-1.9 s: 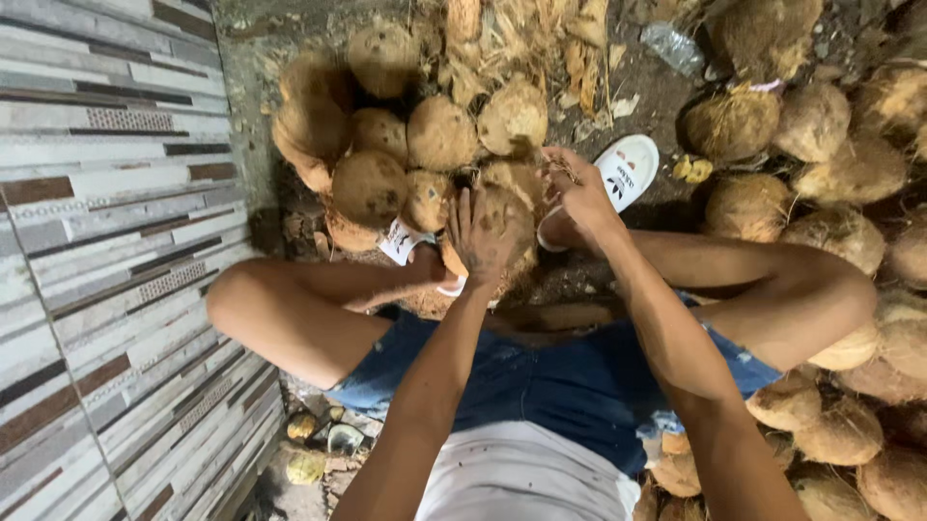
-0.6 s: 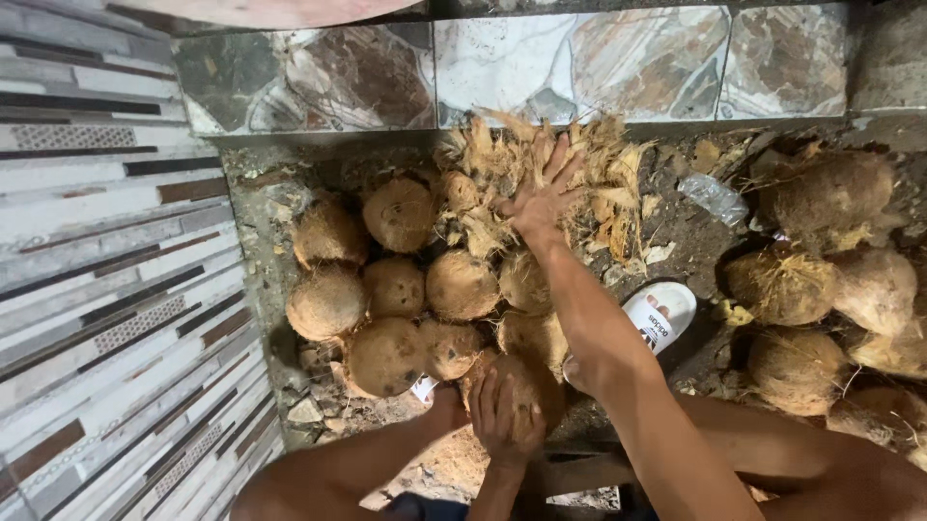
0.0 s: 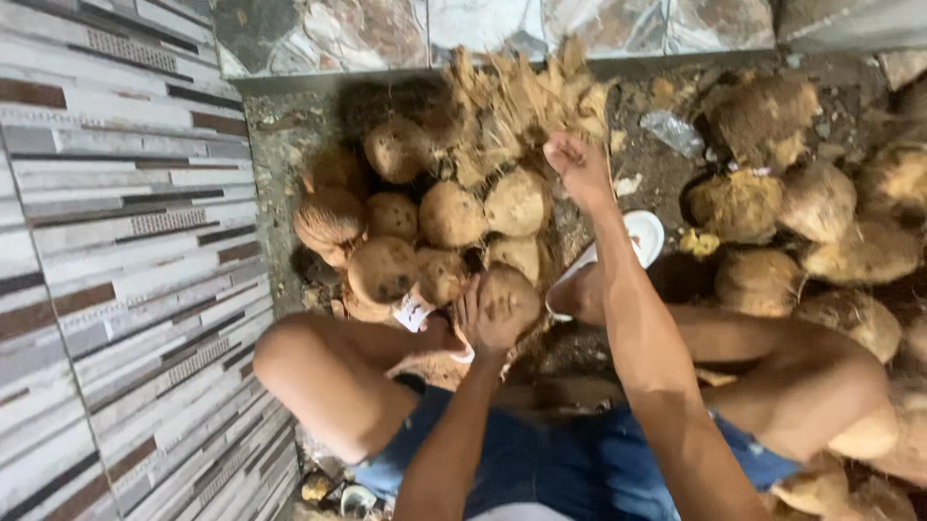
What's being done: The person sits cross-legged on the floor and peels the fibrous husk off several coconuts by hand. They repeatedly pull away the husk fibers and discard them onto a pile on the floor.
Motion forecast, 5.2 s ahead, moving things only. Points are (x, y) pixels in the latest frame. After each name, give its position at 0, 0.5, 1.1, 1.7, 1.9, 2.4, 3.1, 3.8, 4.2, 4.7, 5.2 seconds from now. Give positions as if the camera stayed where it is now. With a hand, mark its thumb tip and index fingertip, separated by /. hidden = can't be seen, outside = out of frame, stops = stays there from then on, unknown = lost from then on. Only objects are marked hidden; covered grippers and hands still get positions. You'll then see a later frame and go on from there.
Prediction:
left hand: (511, 294)/(489, 284) (519, 302)/(487, 268) (498, 321)/(476, 267) (520, 324)/(484, 268) (516, 320)/(480, 268) (519, 323)/(483, 270) (535, 304)/(487, 264) (531, 299)/(485, 259) (531, 298)/(482, 260) (516, 292)/(478, 266) (539, 304)/(490, 266)
right hand: (542, 140)/(548, 155) (514, 313)/(508, 299) (493, 303)/(504, 298) (520, 282)/(516, 269) (534, 280)/(536, 266) (524, 287)/(533, 263) (547, 240)/(536, 277) (524, 274)/(534, 265) (530, 270)/(534, 266) (529, 265)/(535, 265) (519, 278)/(521, 263)

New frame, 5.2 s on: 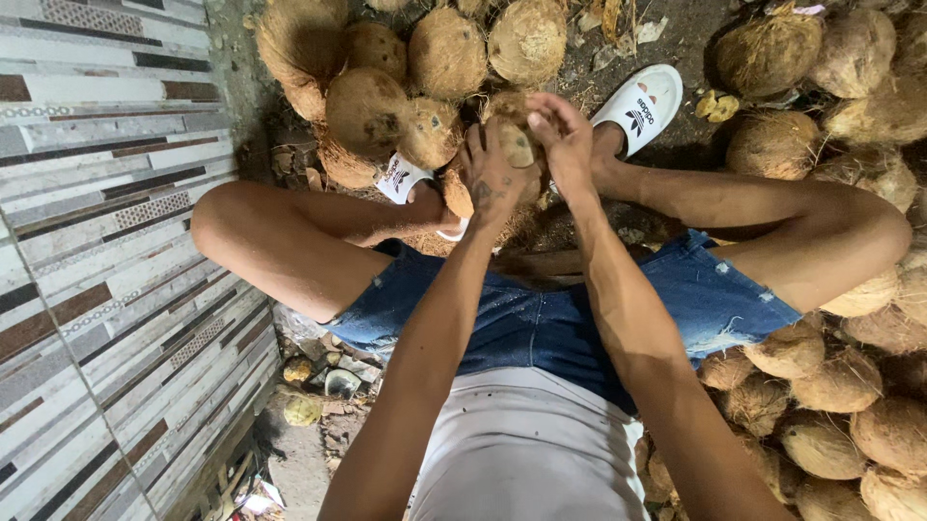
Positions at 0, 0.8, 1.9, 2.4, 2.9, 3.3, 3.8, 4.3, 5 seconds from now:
tuft of coconut husk fibers: hidden hidden (571, 143) (560, 154) (562, 172) (580, 168) hidden hidden outside
left hand: (545, 164)/(492, 118) (541, 158)/(490, 114) (512, 134)/(501, 116) (548, 156)/(491, 111) (545, 160)/(492, 113) (543, 154)/(486, 112) (530, 166)/(490, 113) (533, 139)/(500, 113) (518, 119)/(484, 107)
right hand: (530, 116)/(534, 96) (529, 75)/(533, 119) (602, 100)/(584, 125) (536, 157)/(546, 165) (552, 172)/(544, 178) (576, 155)/(566, 148) (516, 133)/(543, 137) (505, 128)/(519, 142) outside

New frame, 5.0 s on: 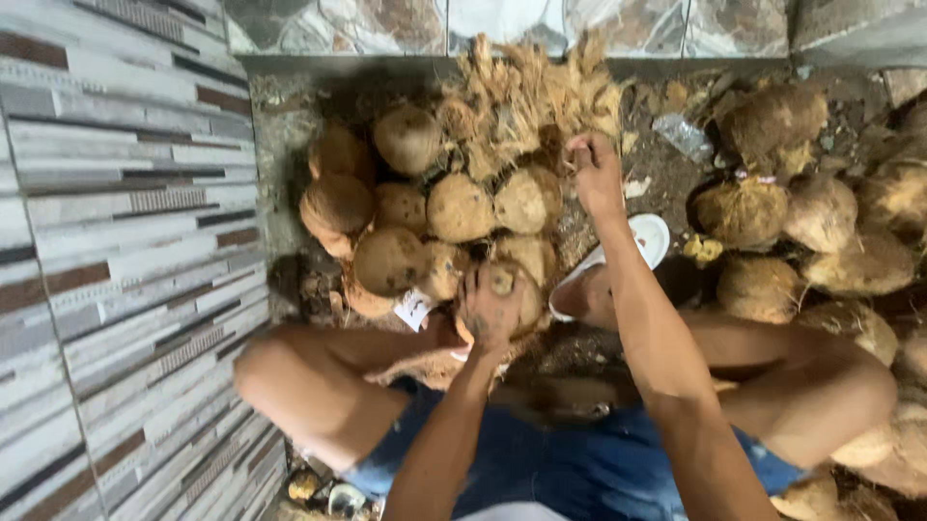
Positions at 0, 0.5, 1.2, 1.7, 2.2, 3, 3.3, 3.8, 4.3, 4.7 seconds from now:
smooth coconut with three dark eyes: (504, 298) (505, 309) (503, 311) (506, 294) (479, 260) (478, 242) (479, 241) (467, 239) (475, 245) (466, 250)
left hand: (521, 274)/(491, 262) (519, 277)/(489, 261) (519, 275)/(488, 258) (488, 267)/(476, 261) (483, 260)/(447, 243) (511, 274)/(451, 235) (512, 268)/(457, 230) (496, 270)/(451, 225) (508, 263)/(471, 231) (638, 206)/(603, 168)
right hand: (582, 140)/(567, 148) (470, 149)/(515, 68) (467, 128)/(517, 60) (495, 295)/(517, 230) (464, 303)/(508, 242) (495, 308)/(510, 244) (498, 304)/(499, 271) (622, 320)/(614, 256) (862, 404)/(909, 344) (790, 234)/(803, 212)

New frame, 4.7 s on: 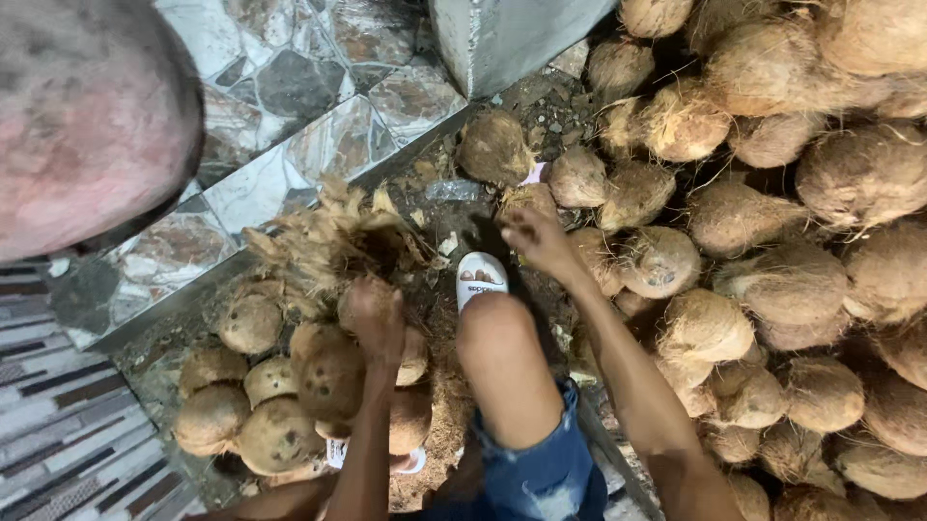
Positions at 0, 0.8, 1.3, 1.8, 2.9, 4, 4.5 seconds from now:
yellowish-brown hairy coconut: (527, 208) (524, 206) (530, 207) (527, 217) (329, 358) (375, 445) (385, 426)
left hand: (396, 286)/(358, 274) (489, 205)/(475, 197) (496, 182)/(468, 183) (433, 253)/(424, 255) (348, 472)/(212, 389) (371, 442)/(345, 416) (381, 422)/(353, 408)
right hand: (502, 240)/(505, 218) (513, 231)/(513, 187) (521, 214)/(519, 187) (509, 239)/(517, 198) (355, 288)/(323, 308) (367, 418)/(392, 417) (381, 422)/(410, 406)

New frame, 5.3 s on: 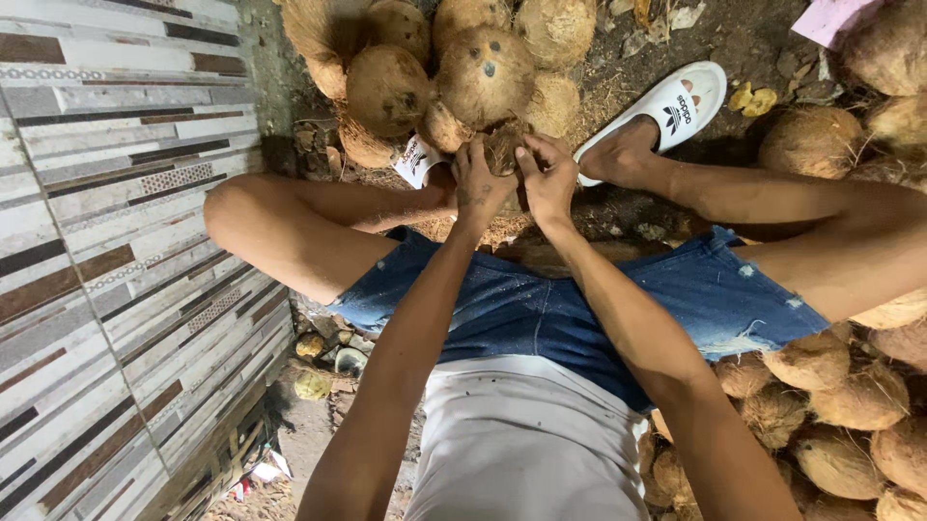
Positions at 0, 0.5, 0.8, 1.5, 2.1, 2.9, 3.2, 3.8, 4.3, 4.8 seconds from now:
yellowish-brown hairy coconut: (505, 162) (510, 155) (520, 152) (494, 172) (492, 172) (491, 174) (492, 172) (492, 170) (492, 168) (492, 161)
left hand: (522, 163)/(483, 135) (529, 197)/(489, 136) (531, 192)/(487, 144) (511, 189)/(474, 136) (520, 180)/(469, 126) (518, 182)/(467, 128) (517, 183)/(468, 129) (517, 180)/(470, 130) (515, 180)/(470, 130) (524, 174)/(453, 131)
right hand: (519, 148)/(526, 131) (495, 162)/(533, 118) (493, 155)/(556, 112) (520, 161)/(525, 145) (519, 150)/(523, 140) (512, 167)/(515, 149) (517, 152)/(519, 155) (523, 143)/(525, 131) (526, 129)/(521, 137) (522, 129)/(523, 136)

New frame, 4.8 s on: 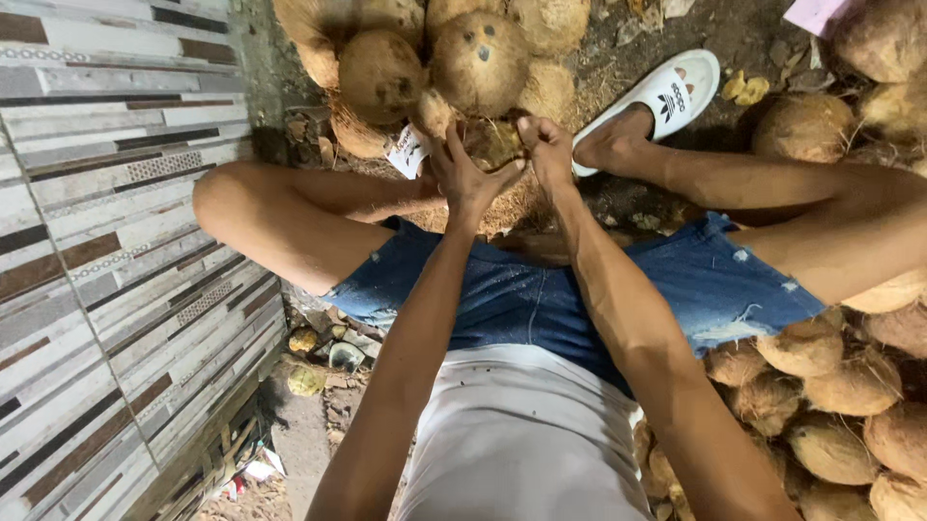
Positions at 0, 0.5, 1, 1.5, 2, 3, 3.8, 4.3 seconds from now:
yellowish-brown hairy coconut: (490, 151) (484, 153) (483, 160) (486, 160) (485, 159) (482, 149) (470, 150) (469, 149)
strip of yellowish coconut husk: hidden hidden (525, 142) (536, 143) (531, 172) (564, 183) outside hidden
left hand: (522, 162)/(451, 119) (506, 161)/(457, 128) (506, 161)/(446, 134) (506, 149)/(445, 134) (507, 146)/(439, 132) (502, 139)/(438, 131) (486, 151)/(436, 130) (493, 141)/(441, 131)
right hand: (520, 120)/(520, 126) (517, 128)/(515, 140) (531, 120)/(538, 141) (545, 120)/(536, 134) (520, 185)/(528, 186) (569, 198)/(572, 213) outside outside

